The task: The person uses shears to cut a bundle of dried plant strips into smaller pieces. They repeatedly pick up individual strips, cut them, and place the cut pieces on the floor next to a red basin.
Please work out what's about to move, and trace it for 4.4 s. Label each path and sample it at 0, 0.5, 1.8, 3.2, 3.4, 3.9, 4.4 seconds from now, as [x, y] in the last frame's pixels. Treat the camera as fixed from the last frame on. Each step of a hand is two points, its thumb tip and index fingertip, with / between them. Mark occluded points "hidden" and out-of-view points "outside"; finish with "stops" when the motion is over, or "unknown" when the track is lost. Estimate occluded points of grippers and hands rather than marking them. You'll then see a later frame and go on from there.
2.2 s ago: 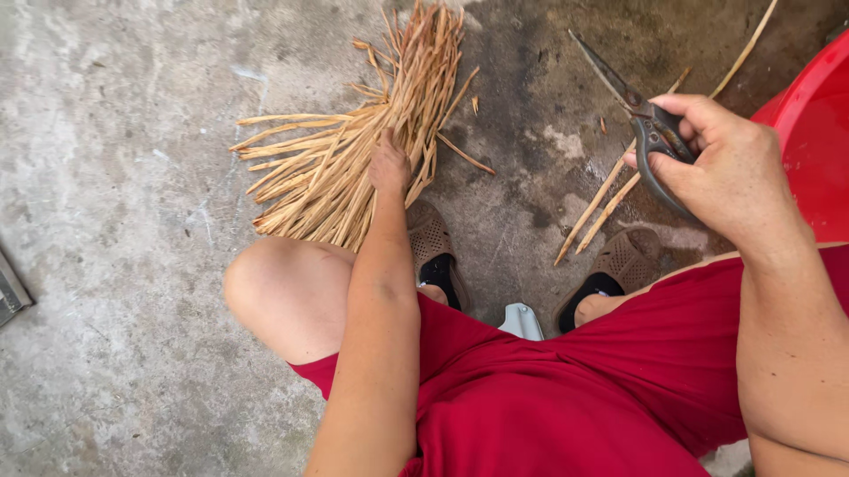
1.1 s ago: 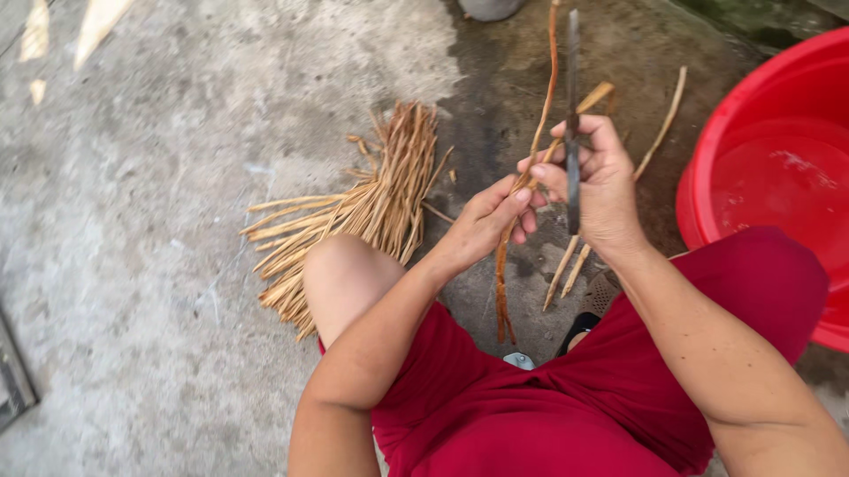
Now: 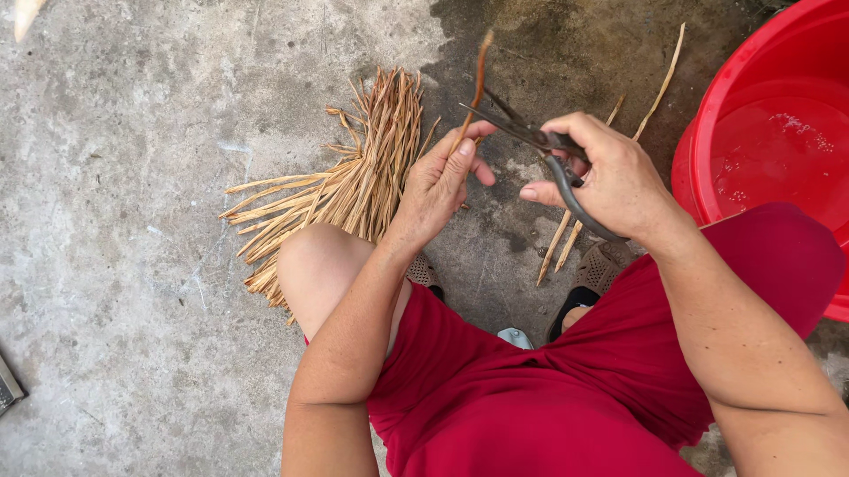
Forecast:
dark metal shears: [547, 148] [567, 133] [556, 143] [490, 149] [546, 106] [520, 234] [479, 268]
pair of dried plant strips: [458, 143] [452, 148] [446, 150] [455, 131] [527, 103] [461, 186] [393, 145]
left hand: [466, 143]/[488, 124] [463, 143]/[474, 109] [458, 150]/[470, 135] [452, 119]/[474, 110] [455, 137]/[431, 91] [430, 101]/[450, 91] [345, 76]/[366, 55]
right hand: [523, 196]/[547, 137] [536, 167]/[549, 148] [519, 185]/[533, 130] [469, 195]/[475, 163] [507, 136]/[517, 110] [481, 247]/[475, 221] [493, 278]/[463, 253]

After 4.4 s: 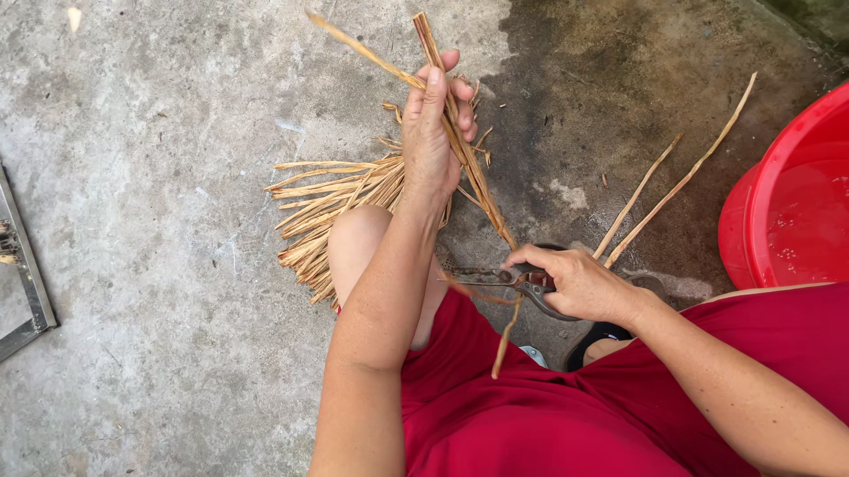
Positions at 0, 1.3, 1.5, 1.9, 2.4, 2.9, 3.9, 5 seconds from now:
dark metal shears: [520, 280] [645, 146] [590, 172] [581, 175] [578, 176] [574, 176] [647, 140] [626, 147]
pair of dried plant strips: [460, 146] [550, 193] [541, 196] [545, 199] [544, 201] [540, 199] [585, 197] [586, 198]
left hand: [431, 72]/[453, 56] [561, 176]/[565, 166] [545, 159]/[548, 151] [552, 159]/[552, 155] [549, 160]/[549, 159] [545, 160]/[543, 159] [592, 219]/[579, 214] [572, 229]/[588, 235]
right hand: [532, 292]/[507, 262] [586, 177]/[623, 138] [550, 213]/[590, 152] [542, 216]/[586, 157] [544, 213]/[575, 168] [544, 214]/[567, 173] [608, 157]/[613, 139] [591, 179]/[609, 133]

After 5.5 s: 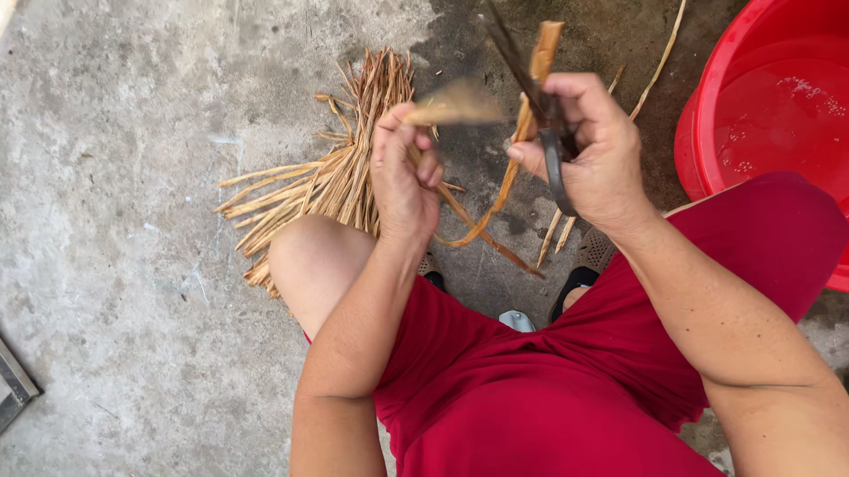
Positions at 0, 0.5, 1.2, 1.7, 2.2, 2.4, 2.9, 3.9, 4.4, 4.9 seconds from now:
dark metal shears: [543, 113] [484, 151] [498, 142] [491, 145] [485, 149] [487, 148] [490, 144] [586, 83] [525, 81] [668, 53]
pair of dried plant strips: [491, 179] [447, 165] [443, 156] [435, 159] [439, 160] [442, 159] [443, 164] [494, 164] [478, 182] [504, 171]
left hand: [403, 122]/[412, 112] [458, 139]/[455, 121] [448, 136]/[438, 126] [452, 135]/[441, 127] [454, 137]/[443, 136] [455, 136]/[448, 136] [455, 135]/[450, 136] [520, 191]/[524, 184] [473, 153]/[480, 141] [537, 95]/[541, 88]
right hand: [510, 151]/[536, 92] [477, 181]/[489, 133] [468, 191]/[494, 120] [463, 197]/[488, 125] [459, 202]/[485, 139] [461, 201]/[486, 143] [468, 183]/[483, 148] [537, 113]/[557, 65] [501, 139]/[528, 78] [612, 81]/[656, 16]

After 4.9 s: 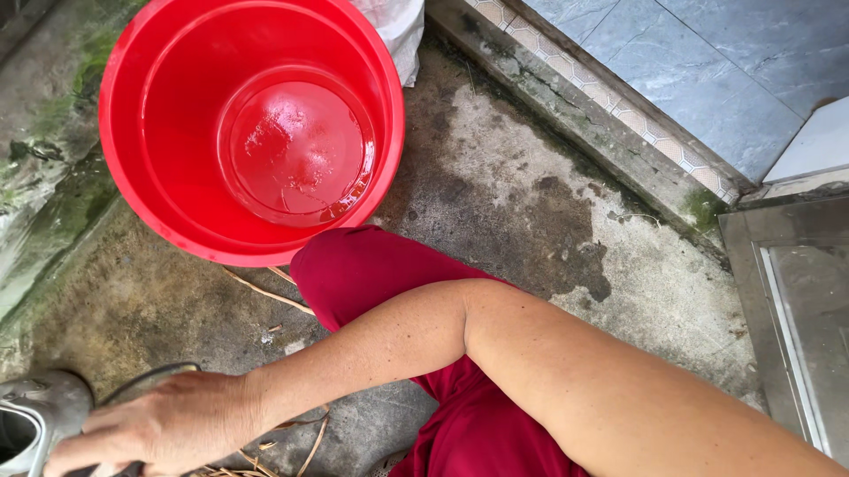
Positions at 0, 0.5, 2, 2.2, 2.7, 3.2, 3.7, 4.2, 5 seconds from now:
dark metal shears: [113, 431] outside hidden [274, 294] [185, 348] [130, 447] outside outside outside
pair of dried plant strips: [272, 444] hidden [265, 374] stops
left hand: [193, 430]/[191, 419] [144, 474]/[144, 458] [268, 460]/[267, 457] [282, 475]/outside outside outside outside outside outside
right hand: outside/[62, 476] outside unknown

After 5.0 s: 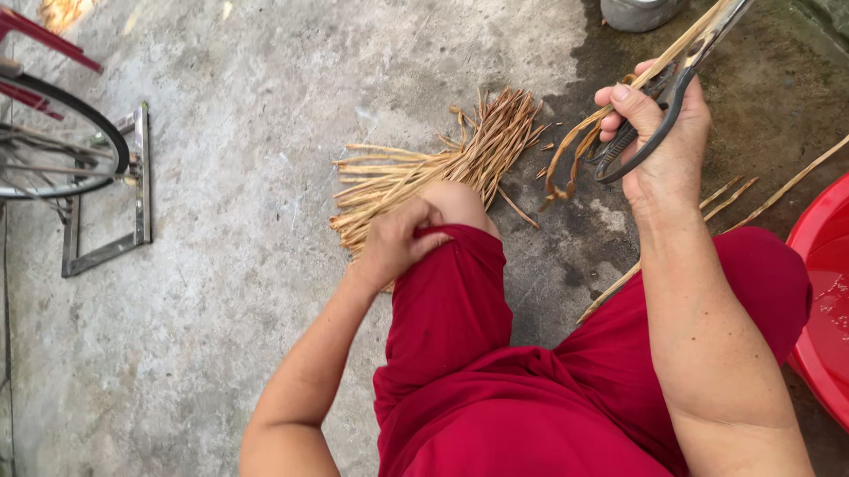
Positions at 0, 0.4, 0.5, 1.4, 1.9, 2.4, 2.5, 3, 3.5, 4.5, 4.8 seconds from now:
dark metal shears: [670, 86] [653, 89] [653, 93] [574, 156] [651, 136] [638, 146] [652, 144] [683, 114] [679, 119] [620, 147] [640, 133]
pair of dried plant strips: [626, 93] [611, 100] [613, 102] [579, 118] [556, 96] [556, 109] [549, 107] [584, 144] [597, 148] [547, 131] [530, 121]
left hand: [448, 235]/[434, 221] [461, 187]/[438, 185] [462, 167]/[437, 168] [582, 112]/[600, 85] [559, 95]/[574, 87] [564, 111]/[575, 100] [564, 116]/[571, 98] [580, 156]/[598, 161] [575, 150]/[601, 136] [559, 126]/[578, 118] [551, 110]/[565, 117]
right hand: [618, 88]/[643, 68] [604, 95]/[624, 76] [603, 100]/[624, 80] [547, 181]/[606, 104] [602, 172]/[633, 128] [603, 173]/[619, 156] [614, 158]/[624, 151] [630, 128]/[640, 110] [612, 135]/[643, 109] [583, 176]/[612, 151] [586, 163]/[614, 137]

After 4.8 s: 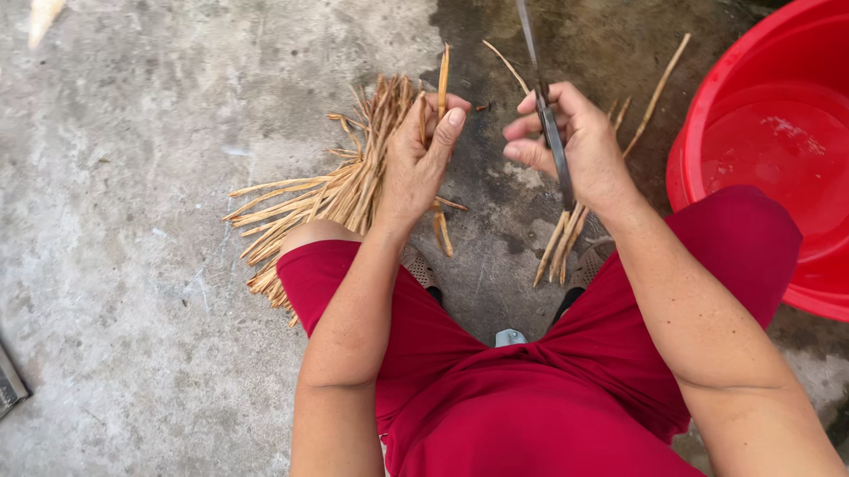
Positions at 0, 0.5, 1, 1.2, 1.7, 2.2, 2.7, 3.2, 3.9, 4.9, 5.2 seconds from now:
dark metal shears: [545, 106] [521, 105] [543, 122] [489, 198] [482, 256] [559, 149] [585, 94] [569, 99] [514, 145] [530, 136] [514, 131]
pair of dried plant strips: [435, 126] [486, 97] [481, 157] [425, 163] [358, 140] [379, 128] [505, 157] [468, 150] [458, 152] [466, 150] [481, 156]
left hand: [455, 110]/[469, 112] [457, 106]/[426, 61] [437, 97]/[468, 91] [365, 69]/[389, 56] [280, 63]/[305, 39] [369, 86]/[399, 85] [503, 156]/[519, 152] [492, 143]/[488, 121] [474, 131]/[472, 123] [477, 130]/[475, 126] [503, 157]/[493, 134]
right hand: [505, 150]/[521, 116] [488, 127]/[498, 108] [495, 164]/[499, 140] [470, 221]/[466, 200] [481, 275]/[477, 264] [521, 164]/[528, 135] [530, 121]/[558, 86] [515, 137]/[537, 94] [482, 189]/[501, 128] [492, 157]/[514, 117] [484, 156]/[503, 114]

